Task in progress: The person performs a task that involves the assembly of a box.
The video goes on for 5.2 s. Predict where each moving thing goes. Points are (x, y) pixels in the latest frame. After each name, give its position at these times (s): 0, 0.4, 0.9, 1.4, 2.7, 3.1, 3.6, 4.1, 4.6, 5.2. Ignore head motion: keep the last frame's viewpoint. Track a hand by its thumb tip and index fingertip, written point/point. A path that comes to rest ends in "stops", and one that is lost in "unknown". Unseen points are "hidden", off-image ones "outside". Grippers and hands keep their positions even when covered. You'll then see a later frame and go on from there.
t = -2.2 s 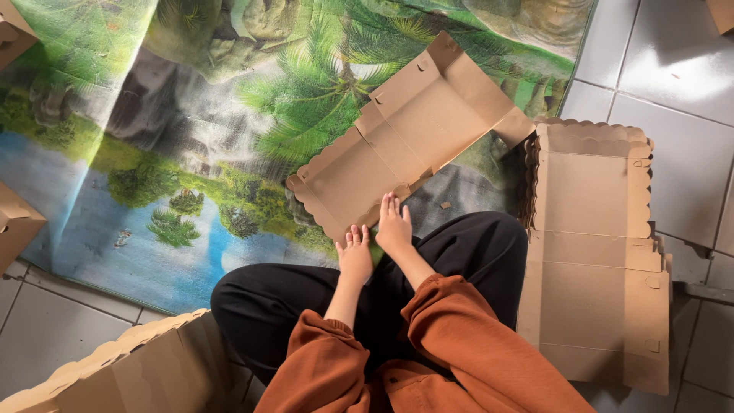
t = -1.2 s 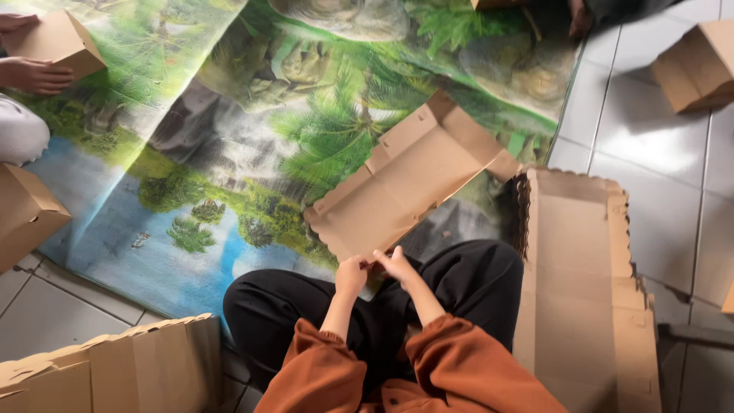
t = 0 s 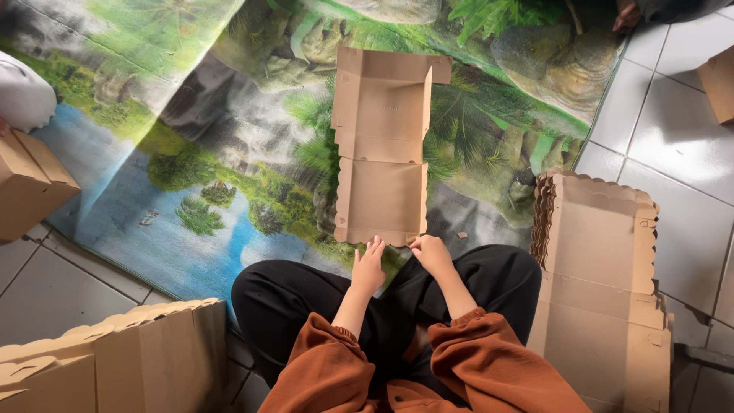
left hand: (378, 271)/(383, 243) (378, 270)/(383, 243) (380, 272)/(383, 244) (351, 246)/(339, 226) (359, 251)/(357, 232) (373, 251)/(362, 241) (388, 244)/(377, 246) (400, 244)/(401, 234) (412, 268)/(410, 239) (403, 270)/(386, 238)
right hand: (413, 249)/(410, 248) (415, 263)/(410, 244) (412, 263)/(412, 239) (415, 267)/(412, 239) (414, 247)/(413, 245) (422, 249)/(418, 247) (424, 238)/(422, 236) (412, 234)/(423, 229) (417, 271)/(410, 240) (421, 261)/(420, 234)

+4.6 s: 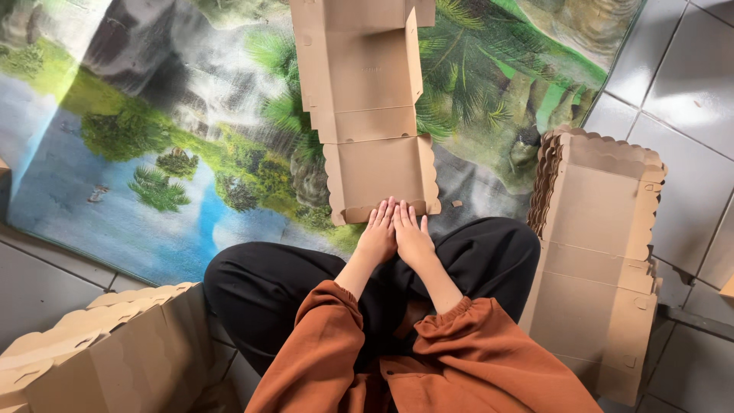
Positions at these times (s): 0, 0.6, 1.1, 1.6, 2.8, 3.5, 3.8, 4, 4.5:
brown cardboard box with scalloped lid: (370, 115) (372, 115) (372, 114) (369, 119) (334, 179) stops
left hand: (401, 239)/(399, 207) (392, 241)/(373, 207) (384, 240)/(363, 206) (350, 223)/(348, 226) (355, 228)/(360, 211) (367, 227)/(372, 208) (369, 233)/(373, 206) stops
right hand: (407, 243)/(399, 210) (411, 233)/(410, 203) (408, 228)/(413, 201) (383, 219)/(394, 223) (387, 241)/(380, 225) (401, 233)/(377, 203) (403, 229)/(388, 201) (421, 224)/(413, 195) (438, 218)/(433, 193)

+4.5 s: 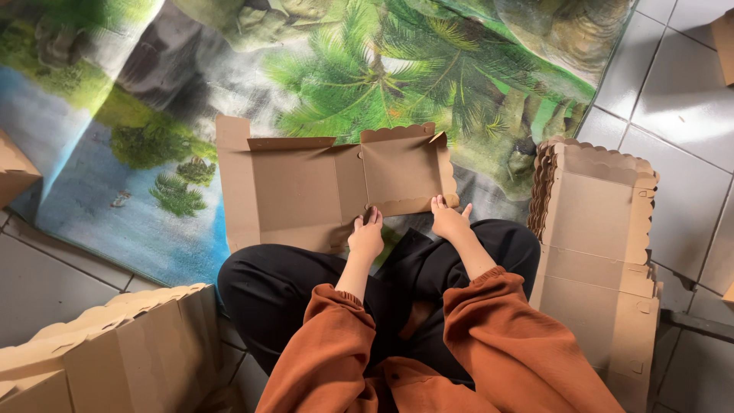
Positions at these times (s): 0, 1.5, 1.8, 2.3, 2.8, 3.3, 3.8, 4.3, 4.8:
brown cardboard box with scalloped lid: (342, 184) (375, 180) (382, 174) (378, 170) (379, 168) (378, 168) (404, 164) (402, 159) (404, 153)
left hand: (372, 239)/(377, 213) (357, 236)/(360, 214) (370, 239)/(375, 217) (371, 236)/(384, 210) (382, 226)/(384, 217) (370, 236)/(379, 206) (360, 246)/(363, 230) (347, 251)/(335, 233) (344, 244)/(356, 214)
right hand: (442, 223)/(437, 200) (436, 202)/(441, 202) (414, 227)/(411, 228) (411, 226)/(398, 191) (403, 232)/(390, 202) (402, 223)/(389, 198) (439, 218)/(433, 191) (401, 242)/(378, 226) (386, 229)/(365, 203)

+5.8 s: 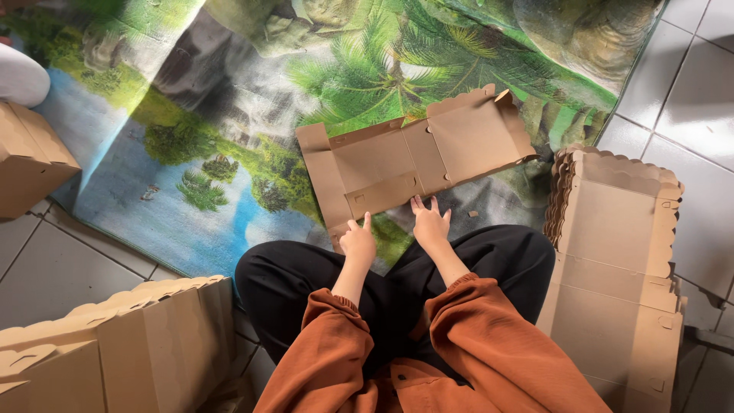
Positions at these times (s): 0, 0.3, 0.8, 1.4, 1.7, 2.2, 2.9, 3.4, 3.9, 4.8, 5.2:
brown cardboard box with scalloped lid: (417, 157) (416, 156) (421, 158) (422, 137) (411, 136) (410, 133) (406, 148) stops
left hand: (362, 242)/(366, 215) (360, 238)/(367, 213) (369, 220)/(368, 220) (346, 214)/(333, 209) (333, 206)/(314, 210) (373, 235)/(361, 226) (383, 260)/(374, 241) (385, 260)/(383, 247) (388, 254)/(383, 251) (377, 225)/(376, 223) (377, 226)/(377, 223)
right hand: (426, 225)/(413, 200) (428, 223)/(416, 198) (402, 234)/(409, 223) (427, 213)/(441, 186) (442, 208)/(449, 174) (398, 233)/(398, 217) (416, 256)/(387, 220) (403, 244)/(378, 227) (386, 258)/(384, 231) (387, 228)/(388, 225) (392, 226)/(391, 222)

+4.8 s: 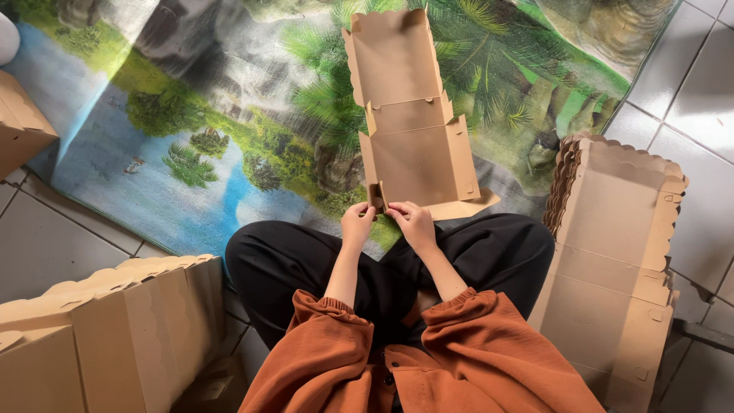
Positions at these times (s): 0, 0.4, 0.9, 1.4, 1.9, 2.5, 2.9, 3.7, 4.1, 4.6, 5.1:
left hand: (375, 208)/(374, 205) (376, 208)/(375, 205) (379, 206)/(379, 209) (380, 207)/(379, 209) (380, 206)/(380, 206) (379, 209)/(375, 208) (381, 208)/(378, 207) (382, 207)/(380, 205) (385, 207)/(382, 207) (384, 211)/(376, 206) (354, 210)/(353, 211)
right hand: (385, 211)/(386, 207) (390, 209)/(390, 205) (392, 209)/(391, 205) (389, 211)/(386, 204) (386, 218)/(382, 208) (389, 213)/(384, 204) (386, 201)/(384, 192) (390, 207)/(382, 196) (393, 204)/(381, 195) (408, 191)/(396, 183) (482, 173)/(482, 170)

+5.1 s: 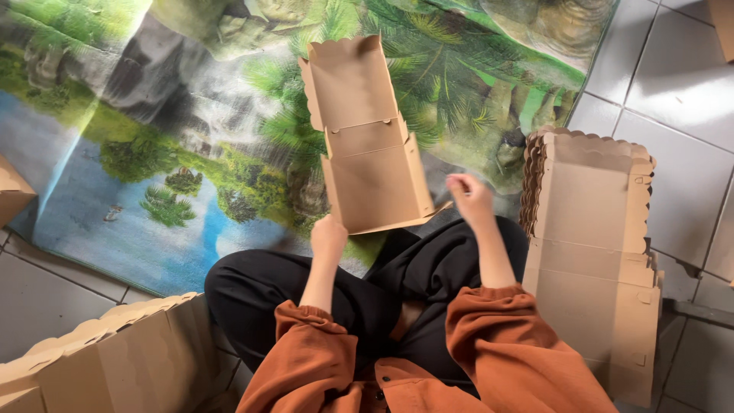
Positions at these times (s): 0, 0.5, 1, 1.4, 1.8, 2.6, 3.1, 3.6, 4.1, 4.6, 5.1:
brown cardboard box with scalloped lid: (367, 147) (362, 149) (360, 148) (354, 147) stops
left hand: (333, 229)/(332, 230) (371, 225)/(357, 202) (410, 238)/(411, 241) (401, 229)/(398, 232) (386, 217)/(385, 216) (392, 219)/(392, 220) (390, 218)/(390, 220) (394, 218)/(391, 220) (395, 218)/(391, 220) (385, 210)/(388, 213) (395, 216)/(395, 210)
right hand: (447, 179)/(448, 176) (414, 217)/(424, 217) (423, 210)/(431, 212) (422, 204)/(429, 204) (408, 212)/(416, 213) (395, 215)/(408, 215) (392, 214)/(400, 214) (391, 213)/(400, 213) (395, 211)/(399, 210) (399, 209)/(402, 209) (401, 211)/(402, 211)

